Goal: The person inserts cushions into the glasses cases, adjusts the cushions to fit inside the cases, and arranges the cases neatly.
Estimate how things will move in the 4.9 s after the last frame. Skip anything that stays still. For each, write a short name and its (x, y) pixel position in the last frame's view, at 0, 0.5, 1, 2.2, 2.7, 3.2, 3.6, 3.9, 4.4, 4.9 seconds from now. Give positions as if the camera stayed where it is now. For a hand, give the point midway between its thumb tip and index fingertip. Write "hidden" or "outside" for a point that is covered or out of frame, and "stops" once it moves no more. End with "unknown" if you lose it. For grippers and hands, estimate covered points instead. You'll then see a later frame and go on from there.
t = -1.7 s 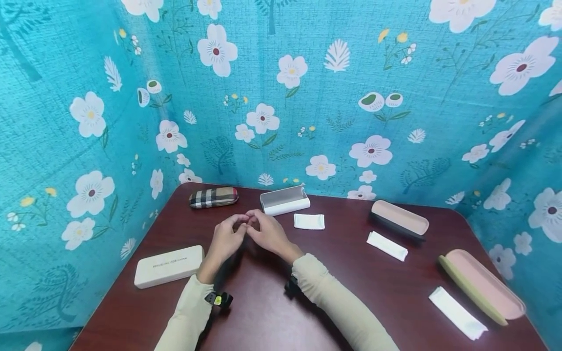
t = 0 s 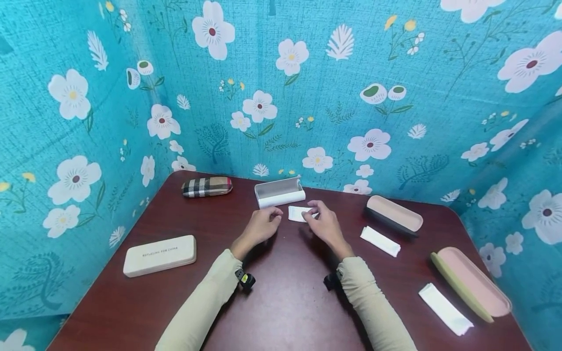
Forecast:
white folded cushion: (300, 214) (300, 214) (300, 214) (310, 215) (310, 217) (307, 219) (305, 216) (305, 212) (300, 205) (291, 199)
left hand: (286, 215) (291, 216) (294, 217) (300, 218) (298, 219) (296, 220) (296, 215) (294, 214) (289, 208) (280, 203)
right hand: (311, 208) (326, 211) (324, 217) (324, 219) (323, 221) (321, 223) (320, 217) (320, 212) (315, 203) (307, 198)

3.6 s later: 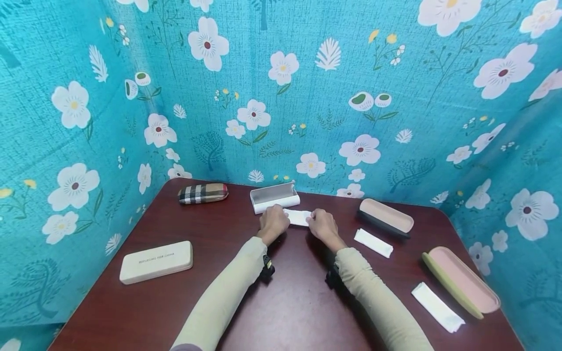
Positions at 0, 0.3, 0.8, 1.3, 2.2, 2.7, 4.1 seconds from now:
white folded cushion: (298, 217) (297, 214) (292, 207) (284, 202) (274, 197) (274, 196) (271, 194)
left hand: (290, 219) (289, 217) (283, 212) (275, 206) (268, 202) (267, 201) (265, 198)
right hand: (314, 220) (314, 215) (309, 206) (301, 202) (291, 195) (290, 194) (286, 191)

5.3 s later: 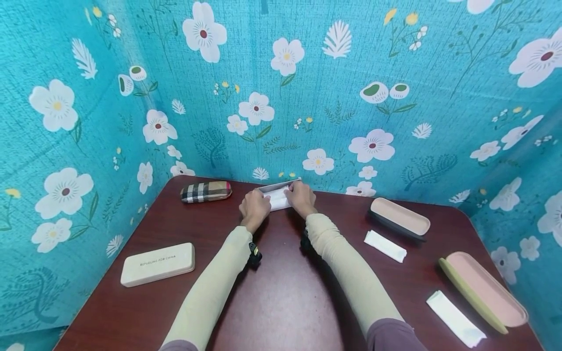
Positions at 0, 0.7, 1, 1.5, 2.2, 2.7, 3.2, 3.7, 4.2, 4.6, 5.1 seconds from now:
left hand: (271, 199) (269, 198) (264, 195) (265, 183) (271, 191) (273, 195) (273, 198) (274, 201) (274, 203) (276, 203) (278, 208)
right hand: (292, 192) (293, 193) (296, 189) (285, 185) (278, 194) (279, 195) (280, 197) (281, 201) (280, 204) (281, 205) (287, 208)

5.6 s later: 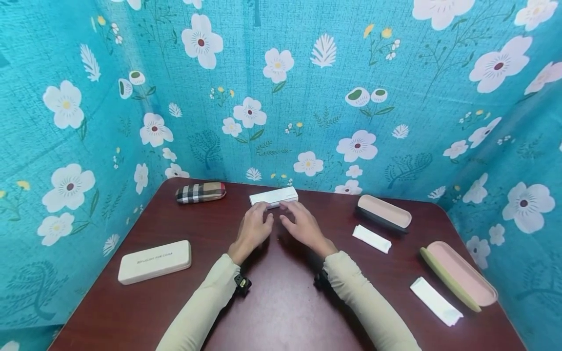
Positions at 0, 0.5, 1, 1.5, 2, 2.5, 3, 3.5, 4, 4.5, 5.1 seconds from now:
left hand: (275, 211) (281, 215) (292, 217) (299, 218) (311, 218) (321, 219) (333, 220) (344, 222) (354, 227) (356, 235) (365, 238)
right hand: (285, 210) (295, 214) (306, 222) (324, 227) (342, 232) (361, 235) (379, 237) (392, 236) (396, 245) stops

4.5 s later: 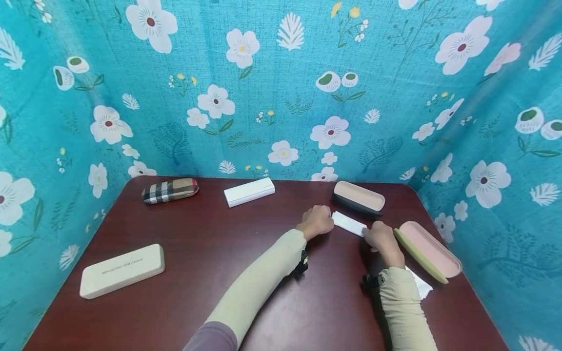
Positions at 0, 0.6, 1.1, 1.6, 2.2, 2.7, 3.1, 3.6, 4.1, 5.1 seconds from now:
white folded cushion: (350, 224) (355, 225) (354, 224) (356, 225) (352, 224) (349, 228) (349, 218) (348, 209) (351, 200) (355, 194)
left hand: (334, 223) (342, 225) (341, 226) (341, 223) (341, 223) (338, 221) (336, 213) (336, 205) (338, 197) (344, 190)
right hand: (374, 235) (370, 234) (369, 234) (369, 231) (369, 235) (367, 237) (366, 227) (366, 217) (370, 208) (374, 200)

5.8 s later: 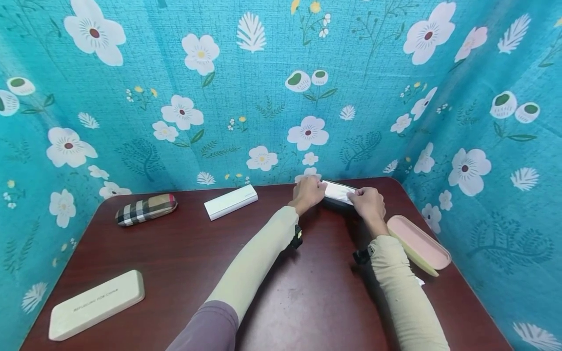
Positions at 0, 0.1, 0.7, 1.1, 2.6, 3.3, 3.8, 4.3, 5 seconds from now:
black glasses case with beige lining: (340, 199) (340, 199) (340, 199) (340, 199) (344, 199) (341, 201) (339, 201) (335, 202) (328, 203)
left hand: (327, 188) (328, 188) (334, 191) (333, 196) (345, 189) (344, 195) (341, 193) (329, 194) (313, 208)
right hand: (358, 195) (358, 195) (362, 201) (363, 205) (346, 194) (347, 200) (346, 200) (346, 203) (344, 205)

